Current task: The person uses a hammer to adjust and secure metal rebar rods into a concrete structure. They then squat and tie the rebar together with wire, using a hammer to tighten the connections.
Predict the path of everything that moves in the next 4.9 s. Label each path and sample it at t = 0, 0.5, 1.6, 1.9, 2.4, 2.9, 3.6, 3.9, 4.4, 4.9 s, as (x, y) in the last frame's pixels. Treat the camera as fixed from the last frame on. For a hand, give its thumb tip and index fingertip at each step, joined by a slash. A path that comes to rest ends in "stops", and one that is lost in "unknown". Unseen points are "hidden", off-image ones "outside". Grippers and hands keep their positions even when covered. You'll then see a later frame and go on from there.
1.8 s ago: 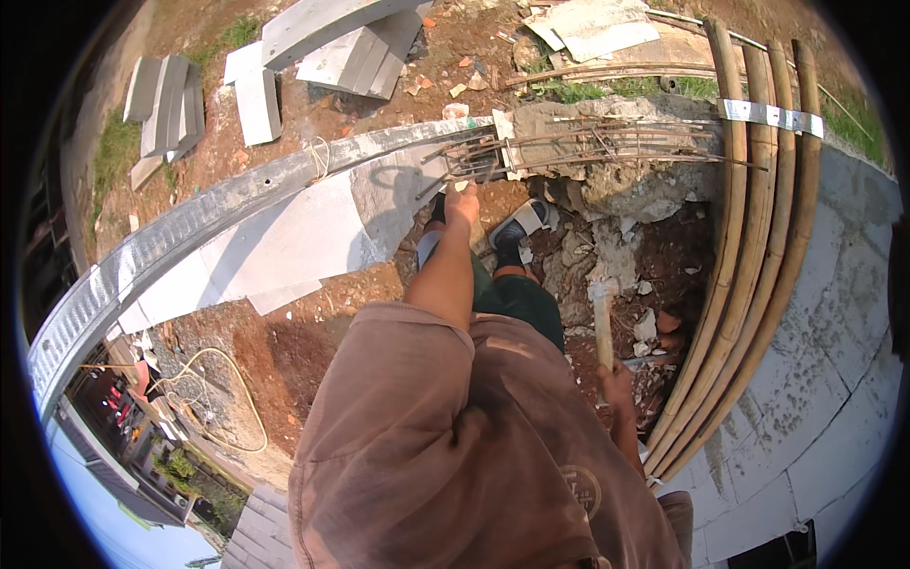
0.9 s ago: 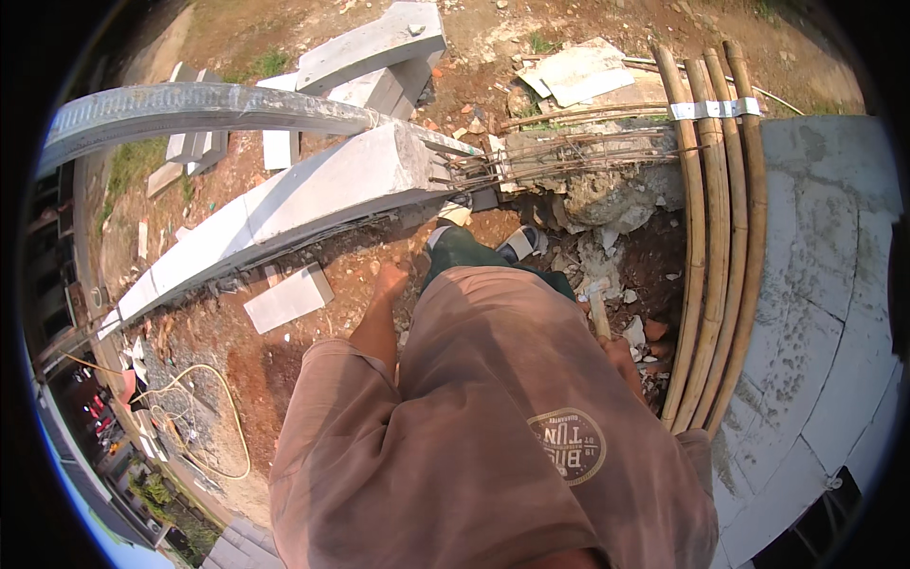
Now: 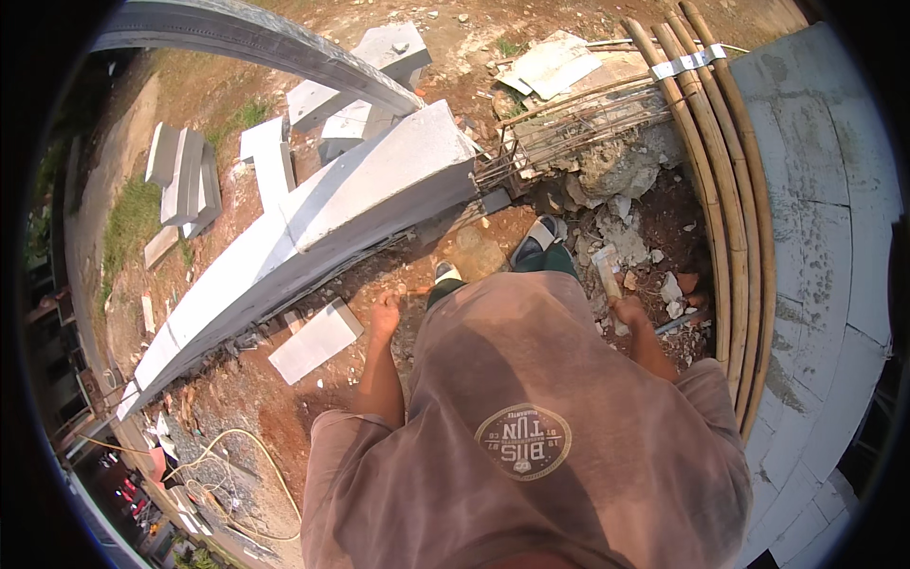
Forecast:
wooden-handled hammer: (610, 280) (555, 363) (601, 254) (587, 218) (568, 200) (562, 196) (550, 187) (553, 191) (538, 205) (526, 207)
long rebar rod: hidden hidden hidden hidden (560, 149) (554, 151) (551, 150) (545, 152) (539, 158) (535, 158)
left hand: (395, 293)/(394, 295) (343, 311)/(346, 315) (424, 277)/(424, 281) (478, 233)/(476, 230) (497, 185)/(488, 175) (497, 177)/(496, 166) (497, 176)/(492, 164) (476, 181)/(476, 170) (464, 173)/(470, 161) (461, 169)/(463, 157)
right hand: (609, 303)/(616, 308) (553, 379)/(557, 384) (598, 282)/(609, 288) (595, 253)/(603, 251) (579, 233)/(582, 233) (573, 229)/(579, 223) (561, 207)/(569, 200) (561, 216)/(568, 210) (553, 236)/(558, 235) (551, 243)/(558, 244)

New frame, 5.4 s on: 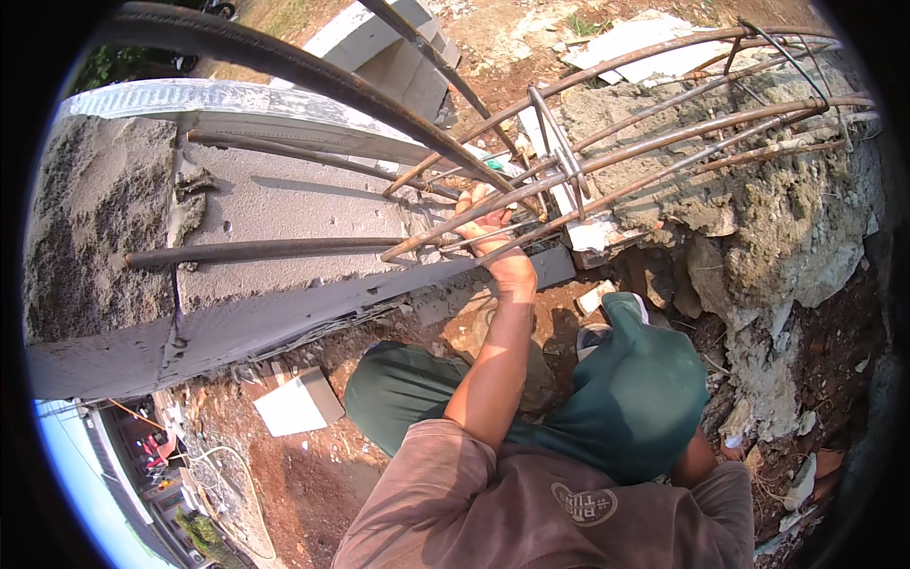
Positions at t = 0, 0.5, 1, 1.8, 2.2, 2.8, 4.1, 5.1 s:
long rebar rod: (633, 185) (640, 172) (670, 167) (670, 158) (662, 161) (654, 170) (699, 139) (638, 160)
left hand: (456, 217)/(473, 194) (495, 211)/(504, 193) (509, 199)/(500, 180) (496, 210)/(500, 192) (478, 202)/(504, 179) (462, 190)/(504, 170) (510, 216)/(522, 203) (491, 231)/(506, 217)
right hand: (652, 350)/(657, 344) (502, 288)/(489, 250) (472, 221)/(491, 202) (475, 206)/(477, 191) (480, 208)/(476, 196) (526, 249)/(521, 236) (593, 130)/(605, 131) (593, 125)/(596, 111)

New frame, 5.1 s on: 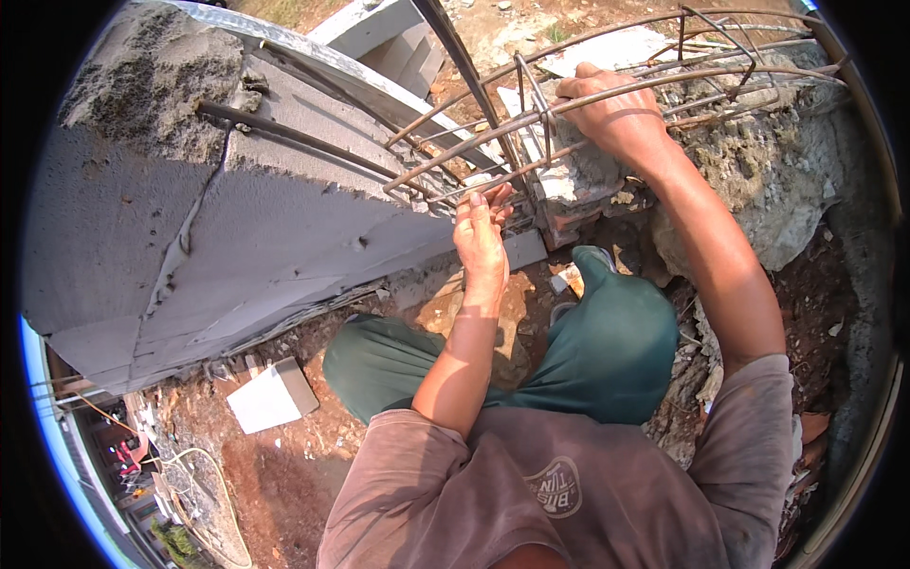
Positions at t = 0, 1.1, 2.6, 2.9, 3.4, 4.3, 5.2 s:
long rebar rod: (604, 135) (609, 135) (626, 122) (622, 124) (620, 124) (621, 126) (648, 120)
left hand: (474, 196)/(488, 185) (483, 192)/(494, 189) (538, 174)/(527, 153) (515, 191)/(515, 174) (492, 188)/(500, 187) (476, 181)/(502, 187) (485, 177)/(506, 177)
right hand: (566, 103)/(568, 93) (570, 162)/(572, 149) (573, 162)/(574, 148) (573, 159)/(573, 145) (573, 158)/(574, 146) (558, 172)/(563, 151) (628, 196)/(634, 178)

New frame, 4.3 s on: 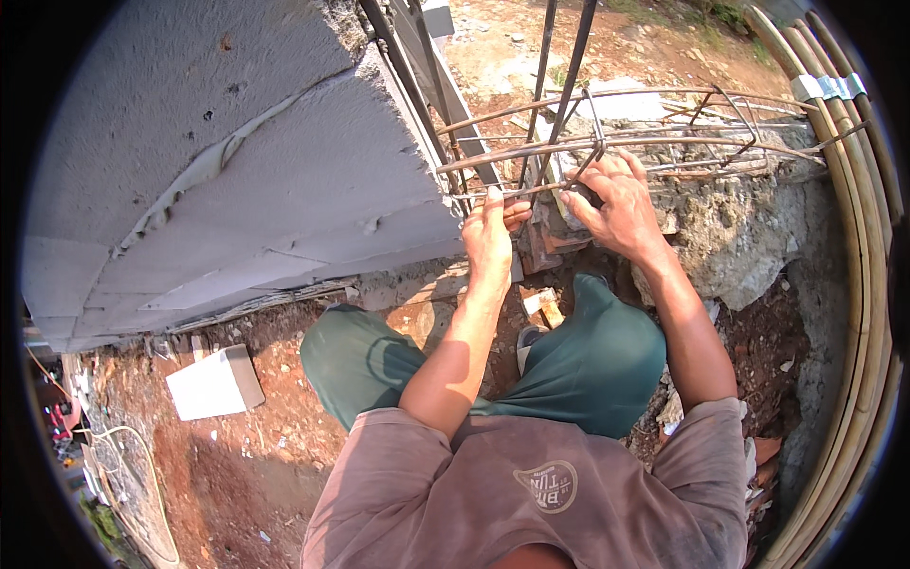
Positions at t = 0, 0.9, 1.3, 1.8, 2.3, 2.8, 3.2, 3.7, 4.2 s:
steel tool with pipe handle: hidden (756, 522) (756, 522) (760, 511) (738, 513) (739, 508) (743, 498) (820, 321) (870, 261)
left hand: (491, 190)/(511, 201) (501, 188)/(516, 193) (491, 185)/(502, 189) (489, 184)/(500, 194) (502, 186)/(515, 201) (508, 185)/(518, 201) (509, 182)/(520, 200) (504, 182)/(514, 195) (500, 184)/(507, 197)
right hand: (573, 197)/(580, 179) (633, 226)/(640, 212) (751, 259)/(755, 252) (762, 498)/(760, 504) (740, 516)/(733, 525) (713, 521)/(720, 527) (706, 504)/(704, 508) (772, 349)/(764, 354) (830, 287)/(839, 288)

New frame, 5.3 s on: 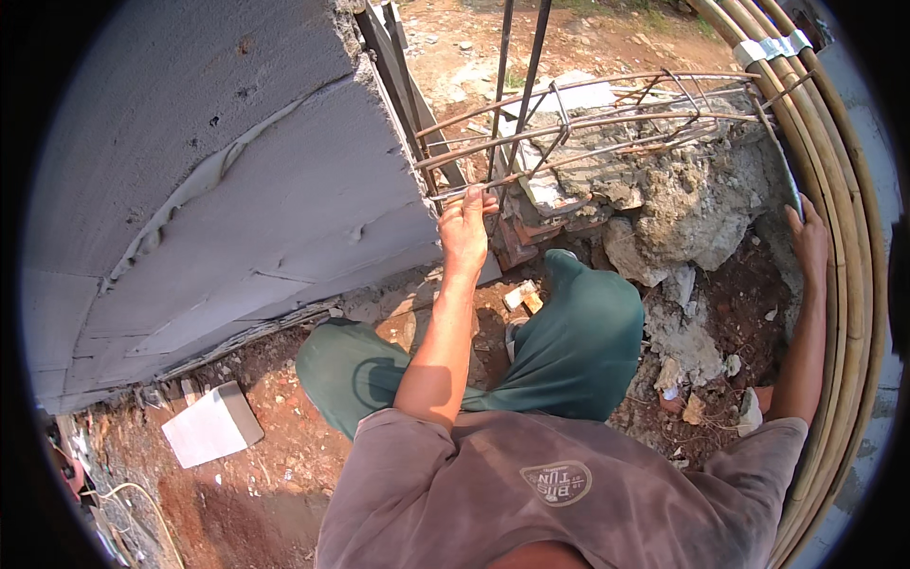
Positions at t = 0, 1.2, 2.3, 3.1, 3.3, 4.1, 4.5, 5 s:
steel tool with pipe handle: (782, 159) (755, 246) (699, 353) stops
long rebar rod: (604, 149) (598, 148) (575, 148) (575, 151) (582, 149) (604, 142) (567, 144) (576, 125)
left hand: (465, 188)/(483, 198) (448, 206)/(461, 206) (457, 198)/(468, 205) (449, 197)/(466, 204) (448, 195)/(470, 201) (439, 193)/(455, 196) (445, 203)/(461, 203) (448, 212)/(456, 211)
right hand: (788, 205)/(795, 190) (747, 290)/(751, 294) (509, 204)/(503, 184) (477, 206)/(481, 198) (479, 205)/(483, 200) (426, 134)/(429, 130) (616, 278)/(616, 271) (734, 436)/(732, 446)

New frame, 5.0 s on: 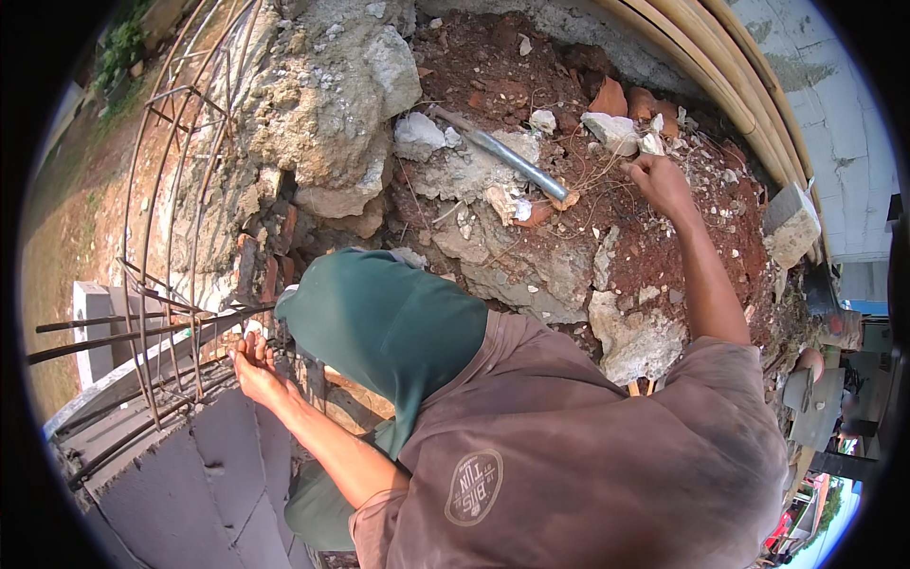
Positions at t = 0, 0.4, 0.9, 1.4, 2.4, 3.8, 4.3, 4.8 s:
long rebar rod: (205, 185) (205, 200) (205, 216) (203, 228) (163, 276) stops
thin tie wire: (626, 178) (621, 208) (584, 217) (615, 158) (374, 262) (248, 378) (244, 453) (217, 372)
left hand: (234, 352)/(240, 339) (234, 350)/(239, 336) (240, 349)/(245, 336) (225, 360)/(232, 339) (382, 296)/(344, 263) (264, 407)/(252, 408) (245, 462)/(254, 455) (239, 392)/(234, 379)
right hand: (625, 169)/(635, 175) (623, 208)/(634, 207) (584, 220)/(599, 217) (641, 121)/(651, 140) (402, 248)/(382, 234) (240, 385)/(223, 377) (246, 442)/(258, 425) (194, 367)/(185, 356)

